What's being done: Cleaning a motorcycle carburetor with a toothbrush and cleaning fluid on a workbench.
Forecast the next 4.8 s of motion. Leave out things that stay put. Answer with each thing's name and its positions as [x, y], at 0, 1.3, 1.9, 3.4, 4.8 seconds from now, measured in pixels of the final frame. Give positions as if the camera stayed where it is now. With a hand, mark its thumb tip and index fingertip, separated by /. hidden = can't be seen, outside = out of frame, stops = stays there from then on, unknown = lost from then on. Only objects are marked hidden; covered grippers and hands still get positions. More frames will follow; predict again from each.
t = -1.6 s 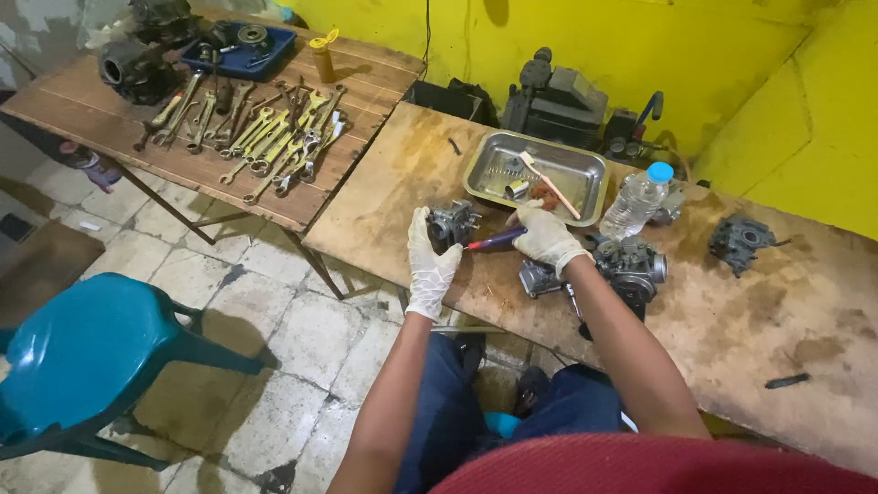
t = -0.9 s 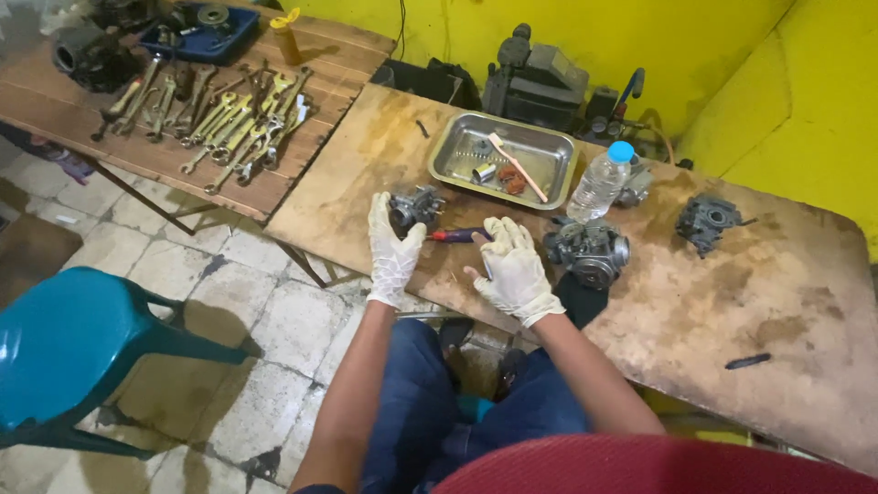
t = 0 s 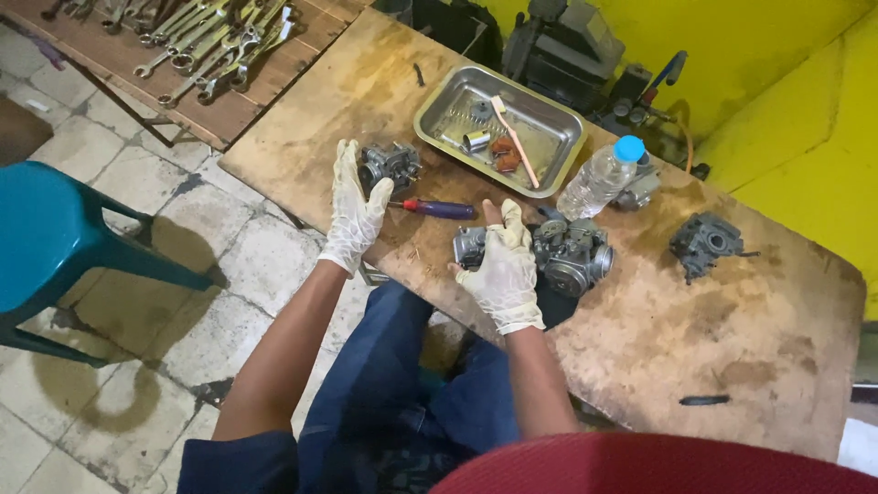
metal carburetor float bowl: [472, 247] [526, 87] hidden [544, 133] [544, 133]
pink toothbrush: [516, 140] [516, 140] [516, 140] [479, 91] [501, 58]
small round dark cap: [480, 110] [480, 110] [480, 110] hidden [497, 99]
left hand: [389, 182]/[352, 142] [375, 173]/[339, 133] [368, 173]/[337, 136] [372, 180]/[337, 139] [476, 46]/[500, 64]
right hand: [453, 271]/[487, 199] [493, 87]/[546, 72] [523, 128]/[550, 95] [489, 103]/[496, 98] [504, 86]/[512, 86]

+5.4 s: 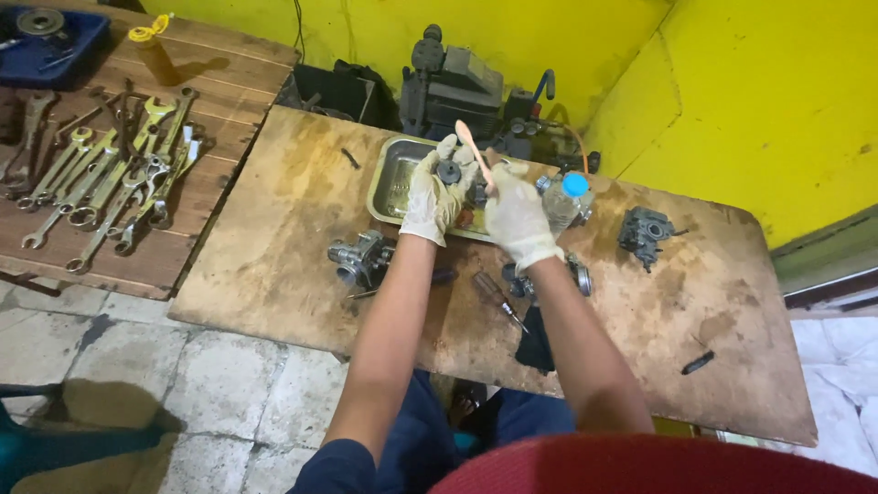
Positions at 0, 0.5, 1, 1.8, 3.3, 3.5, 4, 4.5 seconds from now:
pink toothbrush: [476, 154] [474, 187] [458, 195] [456, 190] [471, 212] [466, 196] [466, 214] [465, 212]
small round dark cap: [449, 172] [456, 169] [449, 173] hidden [439, 172] [448, 176] [447, 178] [440, 188]
left hand: [439, 151]/[454, 139] [454, 144]/[464, 140] [451, 156]/[465, 144] [445, 153]/[454, 141] [429, 147]/[447, 127] [446, 157]/[464, 132] [435, 170]/[457, 142] [440, 161]/[449, 154]
right hand: [493, 200]/[487, 191] [488, 233]/[482, 217] [467, 241]/[465, 232] [460, 232]/[455, 232] [483, 257]/[478, 236] [473, 239]/[468, 228] [478, 255]/[474, 243] [475, 244]/[471, 240]

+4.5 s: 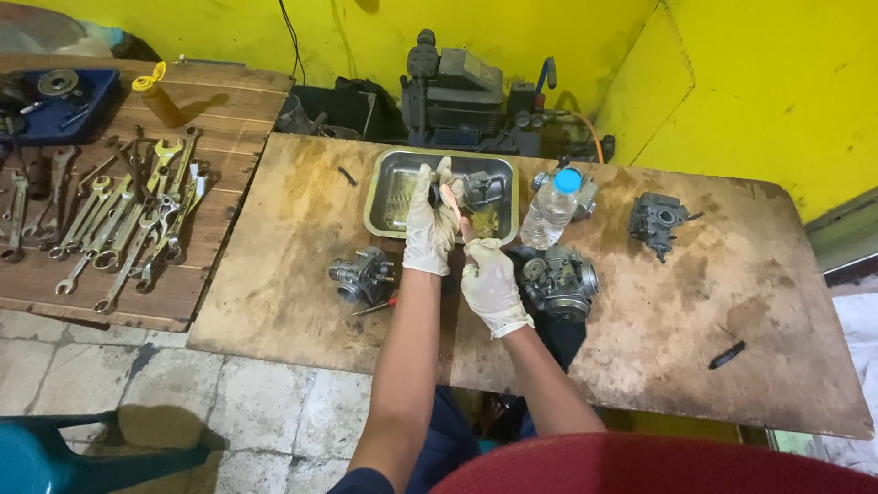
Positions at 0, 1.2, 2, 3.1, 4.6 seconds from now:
pink toothbrush: [460, 218] [453, 217] [462, 219] [469, 243] [468, 274]
left hand: [428, 170]/[437, 162] [437, 170]/[449, 173] [434, 168]/[443, 171] [406, 170]/[416, 158] [426, 169]/[436, 153]
right hand: [471, 250]/[466, 246] [476, 258]/[473, 251] [464, 262]/[461, 253] [480, 280]/[482, 268] [538, 216]/[562, 199]

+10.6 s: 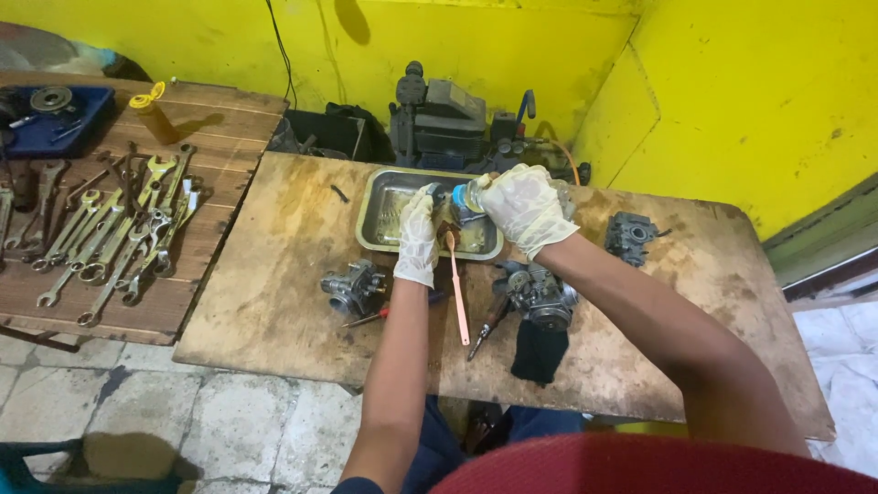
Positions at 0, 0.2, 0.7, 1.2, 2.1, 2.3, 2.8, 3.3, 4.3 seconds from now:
small round dark cap: [438, 196] [437, 197] [435, 195] [423, 194] [419, 190] [429, 187] [448, 191] [441, 178] [436, 335]
clear plastic bottle with blue cap: [486, 196] [484, 197] [508, 195] [578, 227] [585, 242] stops
left hand: [431, 196]/[435, 181] [429, 196]/[434, 182] [431, 195]/[433, 181] [421, 199]/[419, 184] [431, 188]/[415, 183] [431, 185]/[416, 184] [439, 188]/[438, 191] [414, 191]/[422, 190] [370, 210]/[383, 199]
right hand: [502, 193]/[498, 183] [502, 193]/[498, 183] [527, 219]/[534, 197] [575, 244]/[599, 231] [600, 250]/[634, 248] [594, 229]/[610, 219] [459, 208]/[465, 202] [451, 180]/[457, 182] [476, 208]/[479, 199]

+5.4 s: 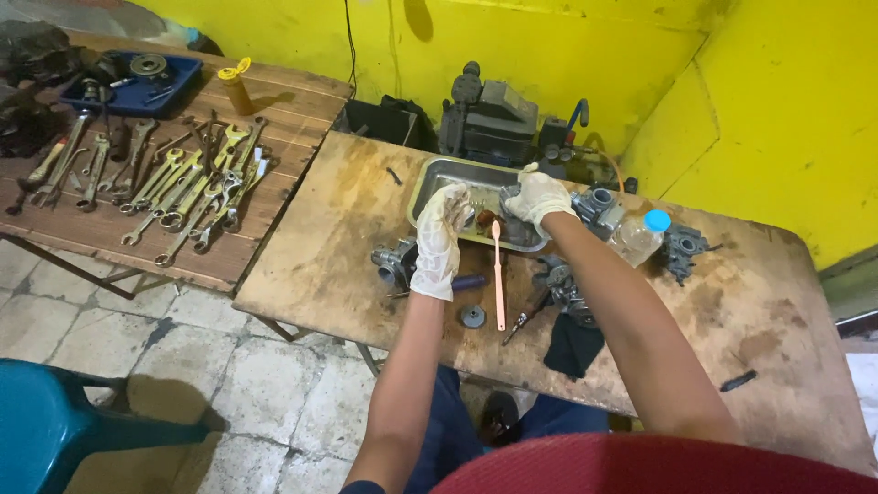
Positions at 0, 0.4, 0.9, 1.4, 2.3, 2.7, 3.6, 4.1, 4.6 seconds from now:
metal carburetor float bowl: [513, 200] [513, 165] [500, 191] [502, 176] [489, 180] [486, 186] stops
clear plastic bottle with blue cap: [638, 239] [638, 239] [638, 239] [638, 239] [602, 202] [554, 206] stops
left hand: [445, 187]/[454, 185] [478, 189]/[466, 171] [487, 168]/[490, 164] [478, 160]/[492, 165] [467, 165]/[481, 163] [472, 171]/[481, 169] [466, 165]/[481, 163] [487, 176]/[473, 172] [483, 173]/[470, 169]
right hand: [510, 199]/[523, 186] [523, 163]/[520, 164] [492, 179]/[507, 177] [647, 251]/[683, 225] [607, 239]/[619, 212] [576, 227]/[579, 218] [569, 224]/[573, 218] [564, 233]/[569, 219] [564, 230]/[572, 214]

